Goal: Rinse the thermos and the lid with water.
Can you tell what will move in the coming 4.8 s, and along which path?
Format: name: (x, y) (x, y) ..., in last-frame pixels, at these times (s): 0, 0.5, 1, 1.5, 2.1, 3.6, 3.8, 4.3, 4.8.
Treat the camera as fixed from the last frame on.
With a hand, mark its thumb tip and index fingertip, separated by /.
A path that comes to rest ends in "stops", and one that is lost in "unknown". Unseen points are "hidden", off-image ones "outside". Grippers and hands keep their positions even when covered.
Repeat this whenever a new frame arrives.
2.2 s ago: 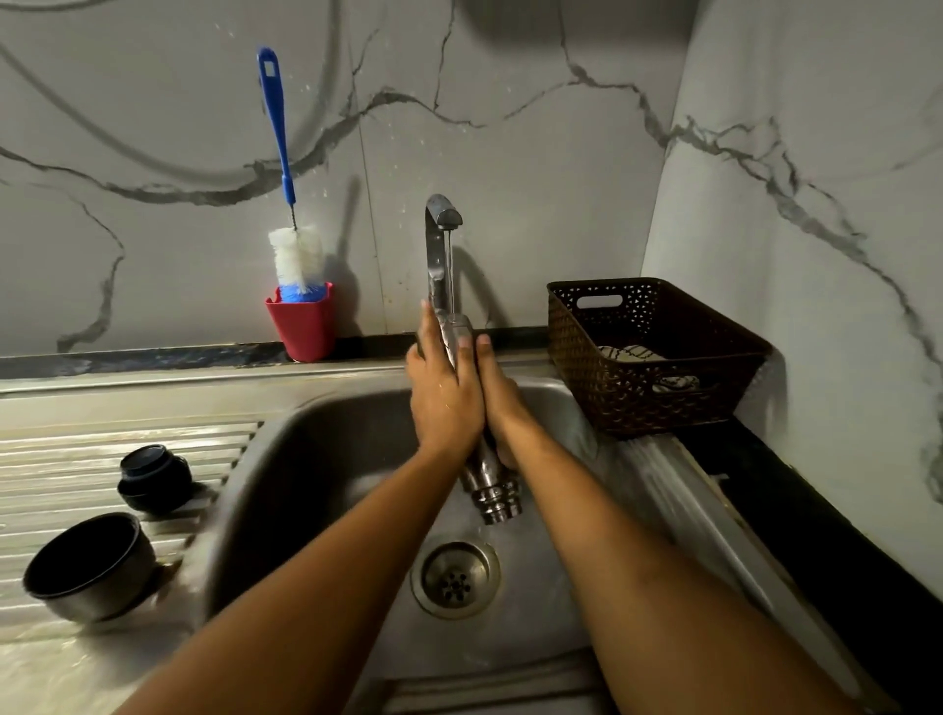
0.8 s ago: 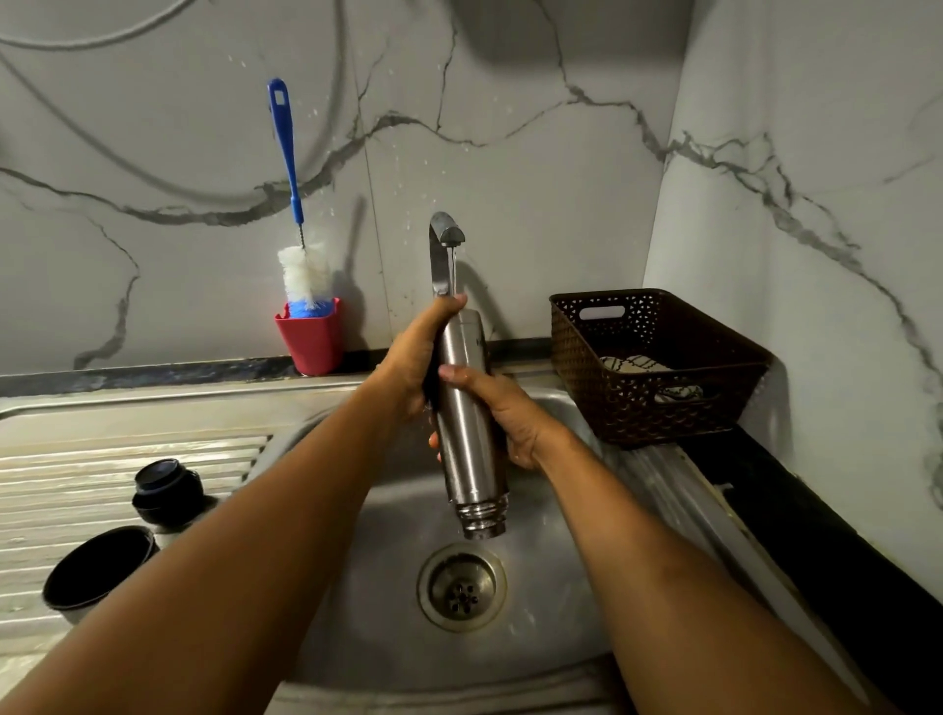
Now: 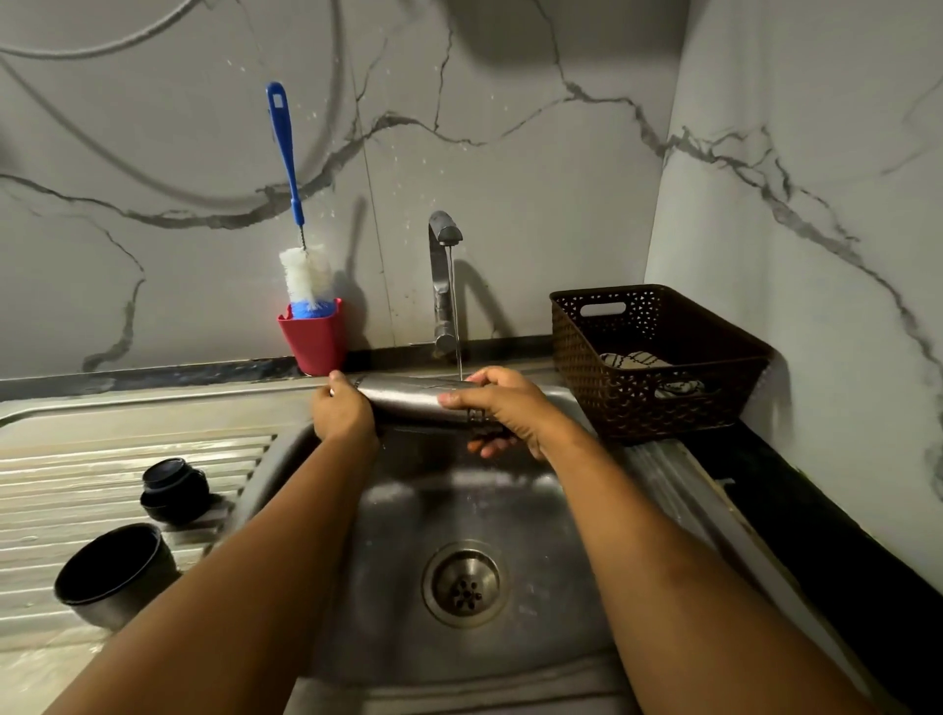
stainless steel thermos: (430, 404) (457, 377) (452, 393) (468, 411) (462, 431) (462, 423) (474, 413) (463, 421) (483, 412)
left hand: (335, 374)/(343, 385) (412, 376)/(396, 402) (437, 330)/(451, 361) (475, 304)/(474, 325) (482, 334)/(477, 340) (484, 320)/(481, 323) (485, 317)/(462, 324) (475, 316)/(475, 319) (506, 337)/(469, 330)
right hand: (441, 395)/(464, 386) (488, 328)/(499, 336) (457, 341)/(453, 338) (447, 350)/(426, 395) (432, 404)/(432, 396) (433, 400)/(434, 386) (431, 401)/(455, 370) (432, 398)/(430, 391) (445, 395)/(462, 364)

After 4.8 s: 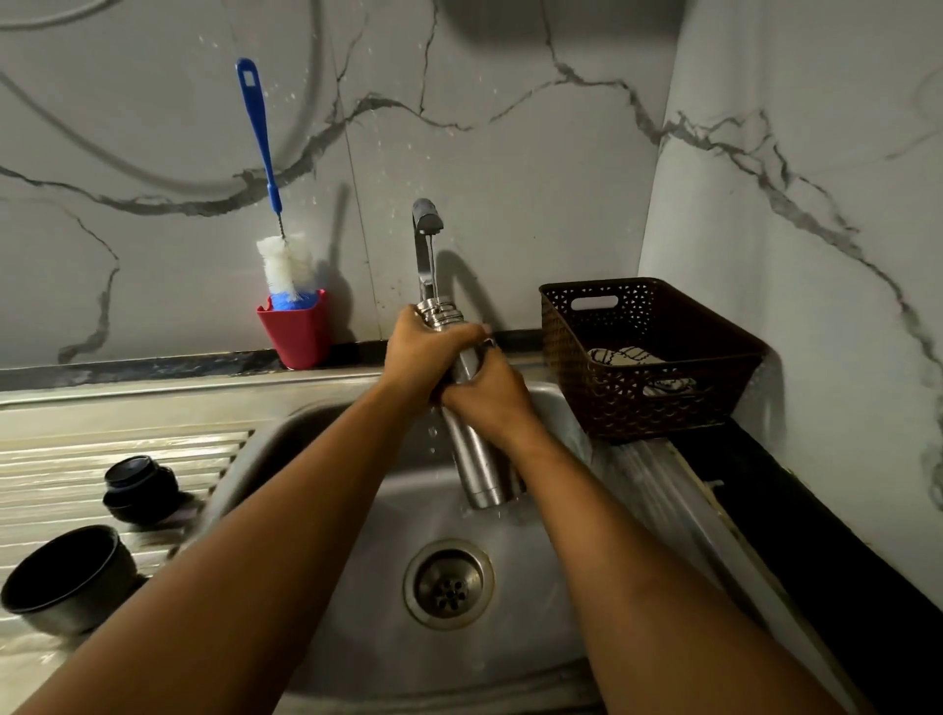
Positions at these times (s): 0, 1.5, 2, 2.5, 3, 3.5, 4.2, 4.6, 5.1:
stainless steel thermos: (467, 408) (457, 383) (442, 434) (435, 453) (440, 454) (427, 451) (392, 398) (395, 339) (378, 337)
left hand: (491, 331)/(455, 323) (453, 306)/(446, 303) (395, 356)/(448, 388) (399, 372)/(438, 397) (397, 374)/(437, 395) (422, 390)/(427, 441) (398, 372)/(350, 320) (418, 287)/(342, 236) (409, 368)/(367, 343)
right hand: (427, 391)/(446, 358) (455, 322)/(429, 338) (412, 418)/(446, 374) (407, 429)/(442, 394) (410, 431)/(451, 394) (413, 405)/(467, 393) (446, 406)/(437, 429) (388, 412)/(424, 367) (401, 388)/(411, 377)

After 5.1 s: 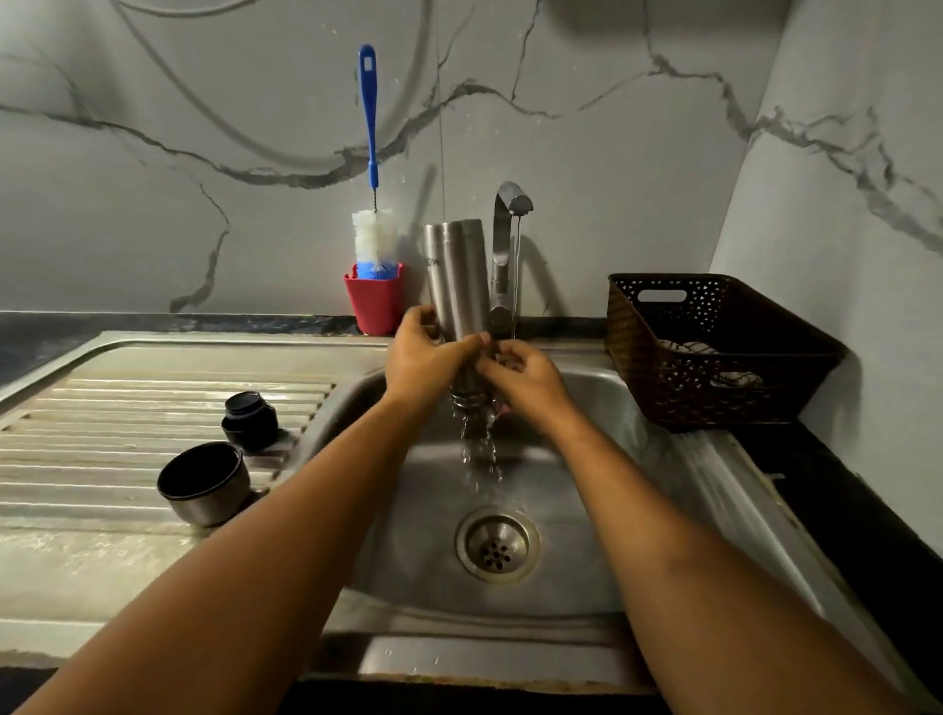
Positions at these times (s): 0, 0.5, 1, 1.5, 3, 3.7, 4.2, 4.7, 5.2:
stainless steel thermos: (461, 307) (421, 331) (303, 282) (273, 301) stops
black stopper lid: (249, 420) (249, 420) (249, 420) (249, 420) (493, 373) (516, 371) (513, 370) (499, 372) (507, 370)
left hand: (485, 338)/(447, 313) (460, 364)/(418, 337) (334, 313)/(303, 290) (303, 334)/(269, 303) (482, 363)/(489, 350) (502, 335)/(514, 357) (508, 333)/(512, 360) (482, 334)/(516, 365) (488, 334)/(521, 359)
right hand: (476, 357)/(483, 348) (453, 389)/(454, 364) (390, 380)/(393, 372) (334, 394)/(340, 386) (495, 366)/(496, 361) (520, 345)/(513, 358) (516, 336)/(505, 357) (499, 348)/(500, 348) (503, 351)/(500, 346)

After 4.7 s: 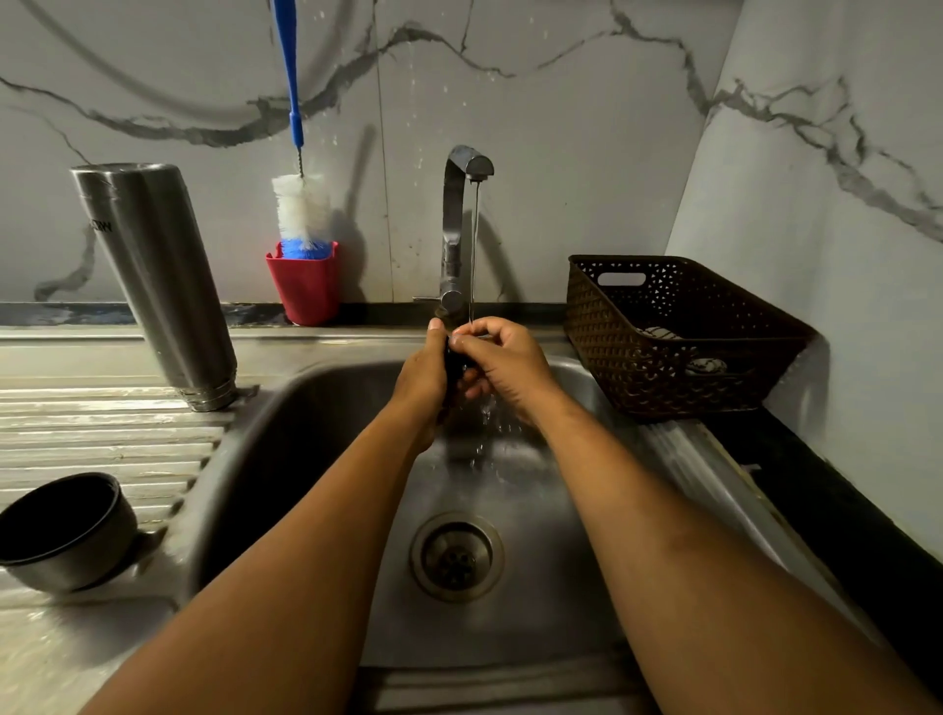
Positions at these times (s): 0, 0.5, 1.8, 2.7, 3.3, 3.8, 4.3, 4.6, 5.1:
black stopper lid: (455, 366) (464, 362) (452, 351) (460, 355) (473, 346) (466, 353) (475, 351) (458, 354) (469, 357)
left hand: (435, 322)/(474, 356) (442, 322)/(479, 349) (428, 323)/(482, 365) (448, 334)/(457, 329) (462, 312)/(488, 332) (446, 335)/(462, 323) (467, 318)/(484, 336) (431, 323)/(463, 340) (456, 332)/(462, 338)
right hand: (455, 338)/(455, 337) (460, 341)/(455, 336) (449, 318)/(466, 327) (463, 337)/(466, 335) (490, 316)/(465, 347) (474, 337)/(463, 328) (492, 323)/(477, 343) (444, 356)/(446, 327) (469, 321)/(459, 341)

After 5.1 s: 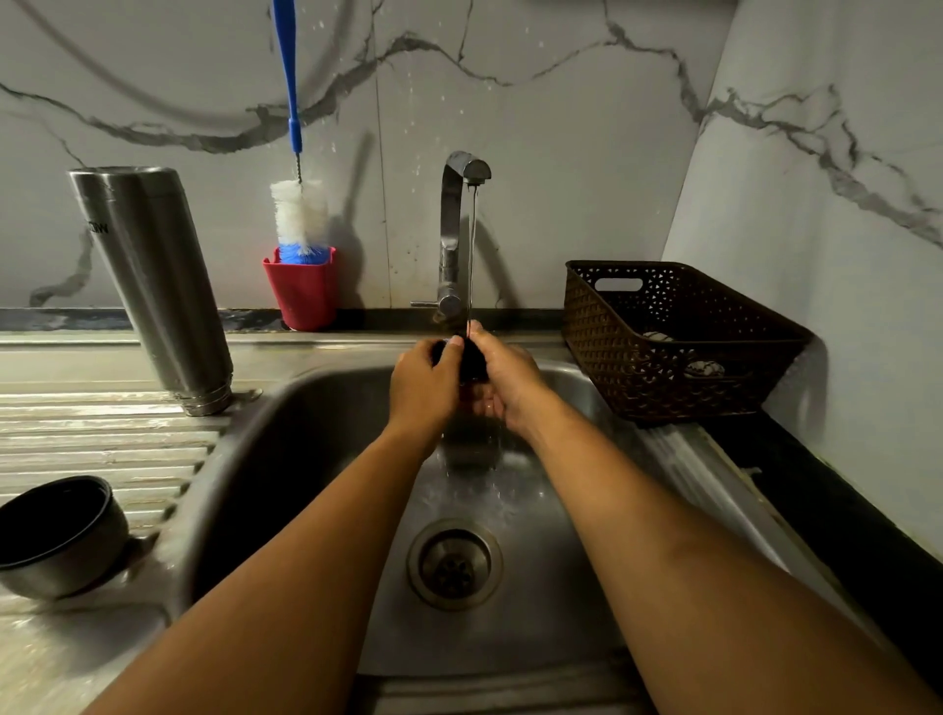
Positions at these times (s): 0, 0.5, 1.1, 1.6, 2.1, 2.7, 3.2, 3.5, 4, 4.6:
left hand: (454, 336)/(460, 342) (440, 326)/(458, 355) (431, 343)/(458, 350) (443, 336)/(475, 351) (437, 344)/(455, 339) (445, 346)/(466, 348) (441, 348)/(456, 356) (443, 345)/(443, 340) (469, 341)/(459, 347) (445, 343)/(448, 347)
right hand: (467, 325)/(457, 345) (456, 337)/(455, 345) (452, 352)/(445, 319) (453, 331)/(457, 334) (471, 341)/(465, 335) (458, 343)/(457, 340) (465, 342)/(459, 344) (460, 348)/(452, 346) (476, 328)/(457, 363) (480, 355)/(455, 374)

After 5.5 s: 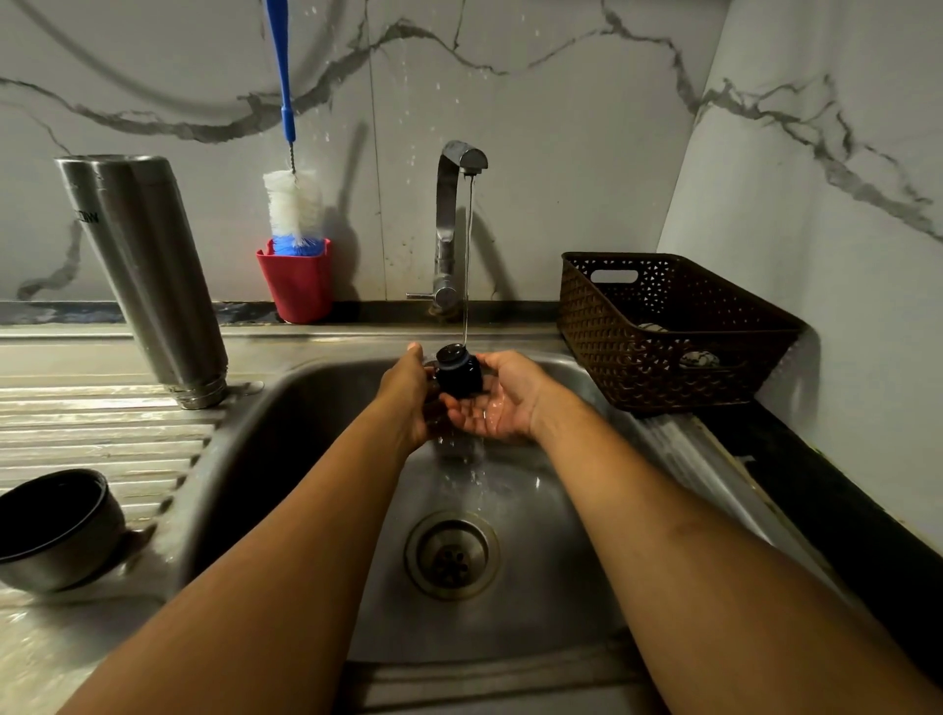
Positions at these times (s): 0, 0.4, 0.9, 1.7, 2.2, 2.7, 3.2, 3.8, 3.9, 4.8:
black stopper lid: (458, 372) (441, 365) (457, 364) (470, 364) (455, 379) (462, 335) (416, 401) (153, 431) (146, 431) hidden
steel cup with black interior: (55, 531) (55, 531) (55, 531) (55, 531) (55, 531) (55, 531) (55, 531) (55, 531) (55, 531) (154, 517)
left hand: (420, 348)/(453, 375) (414, 344)/(445, 365) (413, 345)/(451, 373) (442, 352)/(448, 359) (430, 353)/(444, 369) (411, 315)/(425, 331) (326, 326)/(332, 349) (86, 386)/(109, 412) (83, 398)/(99, 426) (144, 489)/(159, 495)
right hand: (475, 361)/(448, 385) (446, 351)/(446, 363) (470, 354)/(450, 371) (474, 340)/(460, 365) (448, 368)/(462, 355) (457, 332)/(461, 335) (399, 385)/(416, 374) (139, 449)/(139, 405) (115, 461)/(122, 403) (241, 483)/(254, 474)

